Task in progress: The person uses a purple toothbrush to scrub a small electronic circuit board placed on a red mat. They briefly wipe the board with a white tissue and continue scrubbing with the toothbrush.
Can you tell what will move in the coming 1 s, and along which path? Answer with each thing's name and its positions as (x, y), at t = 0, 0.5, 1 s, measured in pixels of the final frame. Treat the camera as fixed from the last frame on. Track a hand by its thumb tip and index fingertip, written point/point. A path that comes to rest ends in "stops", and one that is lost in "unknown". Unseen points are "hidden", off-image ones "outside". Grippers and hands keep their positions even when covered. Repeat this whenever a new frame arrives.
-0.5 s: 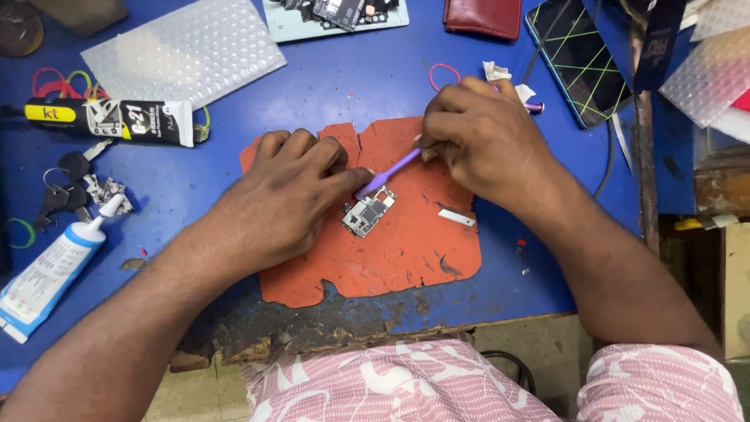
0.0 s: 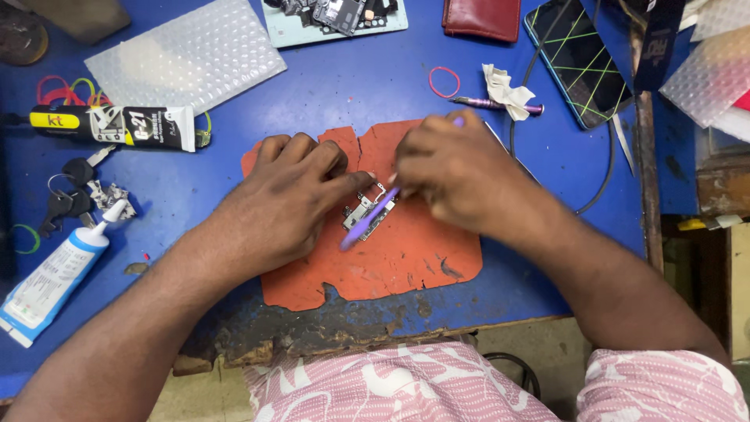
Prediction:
purple toothbrush: (387, 202) (390, 183) (399, 176)
right hand: (426, 186)/(409, 192) (437, 168)/(418, 162) (444, 154)/(424, 157)

